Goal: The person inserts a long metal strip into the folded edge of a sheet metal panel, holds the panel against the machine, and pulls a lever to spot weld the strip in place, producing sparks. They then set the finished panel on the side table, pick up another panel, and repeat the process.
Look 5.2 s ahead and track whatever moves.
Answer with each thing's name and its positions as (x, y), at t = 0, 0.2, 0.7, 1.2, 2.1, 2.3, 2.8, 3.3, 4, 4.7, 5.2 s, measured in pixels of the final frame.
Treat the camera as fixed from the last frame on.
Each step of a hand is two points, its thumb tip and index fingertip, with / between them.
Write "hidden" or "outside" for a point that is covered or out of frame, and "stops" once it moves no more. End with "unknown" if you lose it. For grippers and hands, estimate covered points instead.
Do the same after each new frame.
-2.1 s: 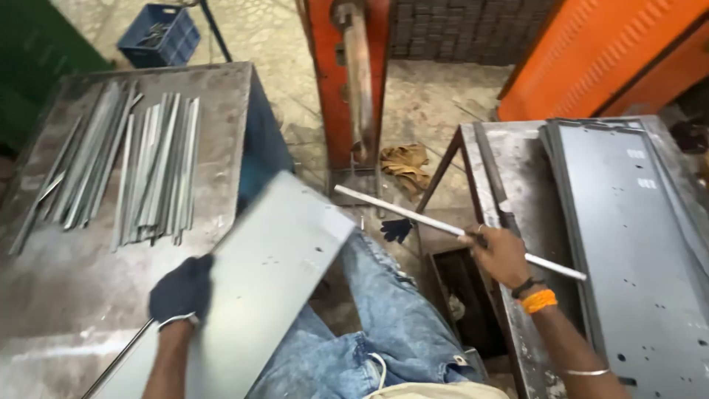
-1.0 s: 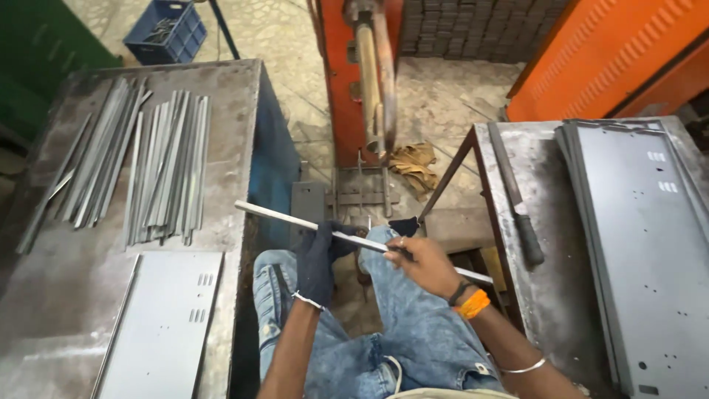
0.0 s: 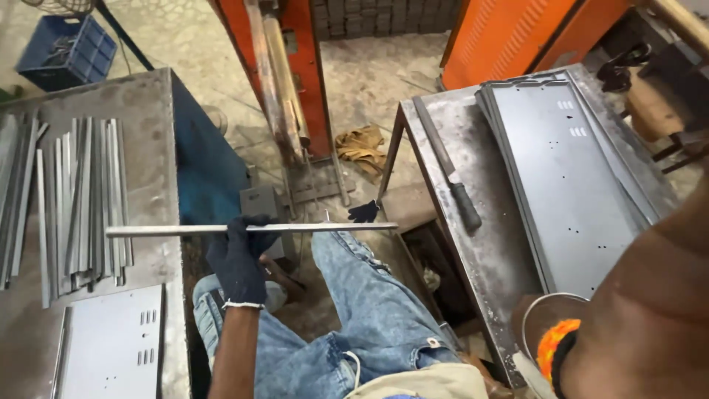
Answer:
long metal guide bar: (253, 228) (255, 229) (262, 225) (283, 223) (507, 210) (544, 208) (507, 177) (516, 120) (463, 121) (313, 78) (331, 75)
grey vented sheet metal panel: (565, 188) (565, 188) (565, 188) (565, 188) (565, 188) (593, 197) (544, 218) (468, 177) (282, 199) (311, 159) (313, 148)
left hand: (235, 220)/(251, 221) (237, 220)/(258, 222) (243, 216)/(263, 216) (256, 215)/(270, 214) (456, 221)/(469, 220) (474, 223)/(480, 227) (522, 209)/(515, 222) (424, 182)/(420, 168) (233, 175)/(223, 183) (195, 150)/(174, 104) (89, 105)/(83, 93)
right hand: (483, 163)/(483, 159) (490, 164)/(490, 159) (526, 157)/(532, 144) (551, 216)/(572, 191) (537, 206)/(560, 211) (530, 207)/(547, 204) (508, 192)/(510, 188) (508, 155)/(506, 145) (447, 116)/(448, 112) (313, 91)/(326, 57) (329, 79)/(333, 78)

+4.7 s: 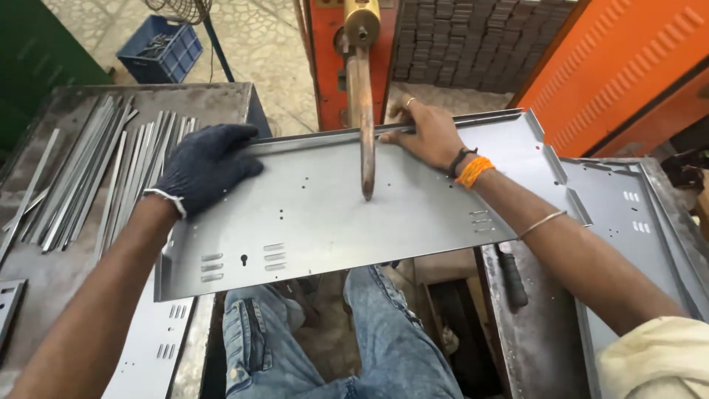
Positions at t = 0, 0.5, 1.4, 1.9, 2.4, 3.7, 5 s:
long metal guide bar: (382, 130) (397, 127) (408, 134) (392, 123) (382, 128) (355, 125) (389, 179)
grey vented sheet metal panel: (366, 205) (352, 189) (264, 151) (329, 187) (354, 201) (354, 192) (370, 266)
thin metal strip: hidden hidden (196, 202) (178, 213) (222, 209) (340, 131) (372, 185)
left hand: (261, 175)/(253, 130) (182, 119)/(179, 107) (199, 251)/(196, 257) (159, 261)/(168, 257) (7, 253)/(13, 246) (201, 140)/(204, 126) (226, 206)/(226, 196)
right hand: (378, 140)/(397, 112) (394, 131)/(397, 130) (405, 137)/(410, 134) (394, 124)/(398, 123) (382, 125)/(386, 123) (365, 131)/(367, 124) (421, 181)/(430, 178)

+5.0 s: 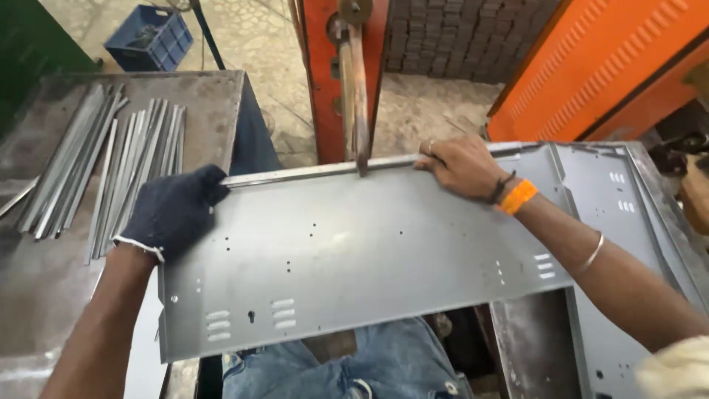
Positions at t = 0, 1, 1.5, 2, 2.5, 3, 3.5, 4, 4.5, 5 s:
long metal guide bar: (388, 162) (442, 162) (488, 155) (508, 157) (353, 174) (274, 187) (218, 185) (228, 202) (305, 256) (404, 238)
grey vented sheet metal panel: (371, 246) (434, 244) (490, 233) (503, 237) (334, 258) (299, 269) (221, 274) (234, 287) (269, 329) (182, 375)
thin metal strip: (371, 168) (425, 169) (471, 163) (491, 165) (336, 179) (228, 196) (262, 181) (268, 197) (214, 290) outside
left hand: (225, 193)/(224, 183) (291, 186)/(289, 177) (327, 145)/(325, 119) (337, 161)/(347, 140) (191, 197)/(173, 182) (339, 189)/(320, 185) (269, 193)/(245, 191) (269, 207)/(242, 212) (319, 276)/(291, 264) (140, 333)/(150, 316)
right hand: (420, 164)/(428, 161) (465, 169)/(492, 166) (507, 161)/(540, 166) (523, 166)/(550, 164) (436, 170)/(449, 171) (400, 176)/(416, 179) (398, 170)/(401, 162) (400, 174)/(401, 176) (359, 251)/(345, 227) (473, 264)/(484, 257)

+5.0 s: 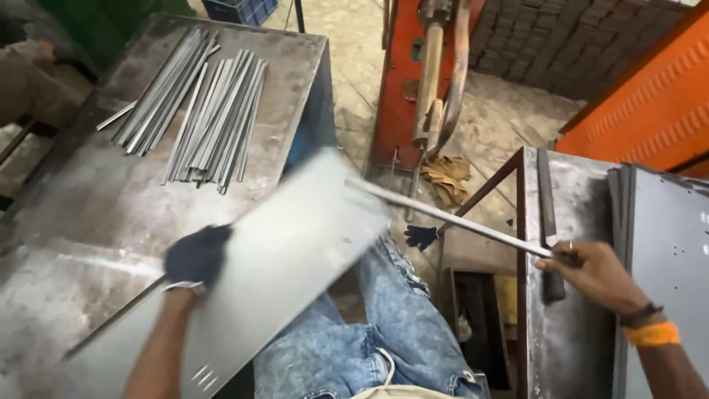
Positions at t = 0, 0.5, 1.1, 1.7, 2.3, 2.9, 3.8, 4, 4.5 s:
long metal guide bar: (471, 225) (433, 249) (643, 307) (681, 278) (572, 159) (461, 117) (518, 106) (516, 105) (502, 99)
grey vented sheet metal panel: (244, 288) (178, 273) hidden hidden hidden hidden hidden hidden hidden
thin metal strip: (155, 288) (143, 263) hidden hidden hidden hidden hidden hidden hidden
grey vented sheet metal panel: (670, 277) (670, 277) outside outside (547, 180) (473, 138) (443, 127) (440, 126) (448, 141)
thin metal strip: hidden hidden hidden hidden hidden hidden (266, 115) (266, 124) (256, 170)
left hand: (219, 242)/(228, 231) (251, 228)/(260, 215) (553, 270)/(555, 278) (555, 289)/(559, 267) (396, 204)/(394, 179) (360, 129)/(363, 64) (249, 164)/(245, 164) (255, 179)/(250, 184) (252, 215)/(260, 225)
right hand: (540, 268)/(552, 265) (464, 276)/(463, 271) (618, 299)/(642, 310) (645, 269)/(668, 269) (558, 199)/(555, 199) (494, 123)/(516, 119) (525, 114)/(536, 115) (522, 113)/(534, 115) (511, 99)/(519, 99)

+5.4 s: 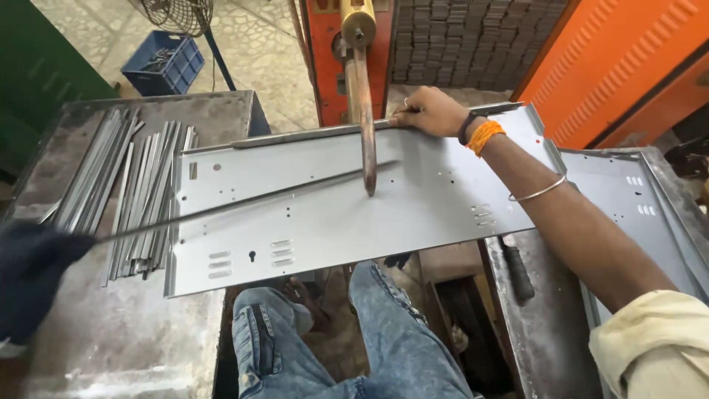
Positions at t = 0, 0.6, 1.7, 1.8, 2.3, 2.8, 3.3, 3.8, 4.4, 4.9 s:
long metal guide bar: (382, 124) (373, 125) (376, 129) (377, 132) (390, 178) (434, 175) (457, 181) (498, 173) (394, 177) (297, 191)
grey vented sheet metal panel: (366, 199) (358, 197) (359, 202) (359, 205) (378, 267) (430, 262) (445, 264) (501, 258) (387, 271) (305, 289)
thin metal strip: (254, 200) (349, 131) (351, 136) (352, 139) (373, 192) (420, 187) (449, 191) (489, 184) (387, 193) (343, 205)
right hand: (395, 119)/(405, 119) (397, 127)/(393, 120) (398, 132)/(404, 126) (408, 135)/(420, 133) (421, 180)/(432, 177) (451, 178)/(483, 174) (469, 187)/(499, 183) (521, 173)/(550, 171) (451, 182)/(462, 170) (396, 189)/(416, 191)

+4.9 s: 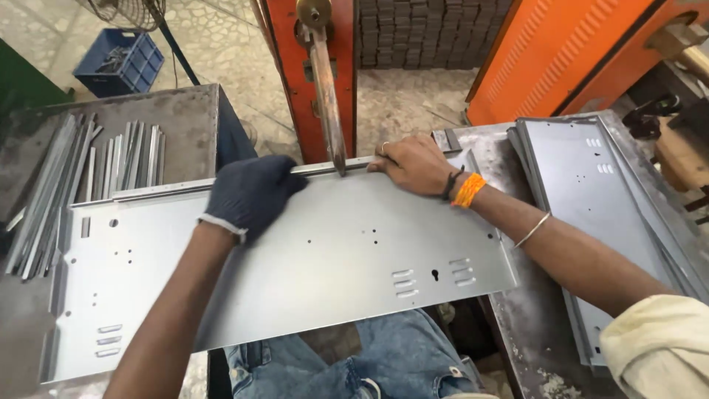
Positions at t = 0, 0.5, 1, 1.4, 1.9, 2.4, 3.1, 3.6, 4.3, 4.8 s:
long metal guide bar: (271, 176) (244, 182) (207, 201) (214, 226) (312, 256) (366, 226) (409, 245) (551, 238) (565, 234) (576, 258)
grey vented sheet metal panel: (282, 260) (263, 267) (215, 276) (230, 301) (287, 335) outside (136, 356) hidden hidden hidden
thin metal strip: (310, 174) (193, 194) (247, 188) (258, 218) (213, 303) (62, 394) (90, 356) hidden hidden hidden
grey vented sheet metal panel: (598, 222) (598, 222) (598, 222) (598, 222) (598, 222) (598, 222) (598, 222) (601, 220) (611, 223) (613, 229)
left hand: (304, 182)/(292, 169) (301, 187)/(277, 192) (249, 204)/(229, 200) (259, 223)/(230, 230) (301, 274)/(284, 264) outside (383, 239)/(394, 243) (481, 242)/(481, 245) (504, 256)/(503, 262) (537, 272)/(536, 277)
right hand: (370, 166)/(391, 166) (378, 167)/(391, 161) (383, 158)/(373, 143) (379, 176)/(374, 162) (382, 234)/(377, 219) (416, 240)/(426, 233) (413, 257)/(420, 243) (534, 232)/(553, 234) (562, 221)/(576, 220) (556, 250)/(562, 250)

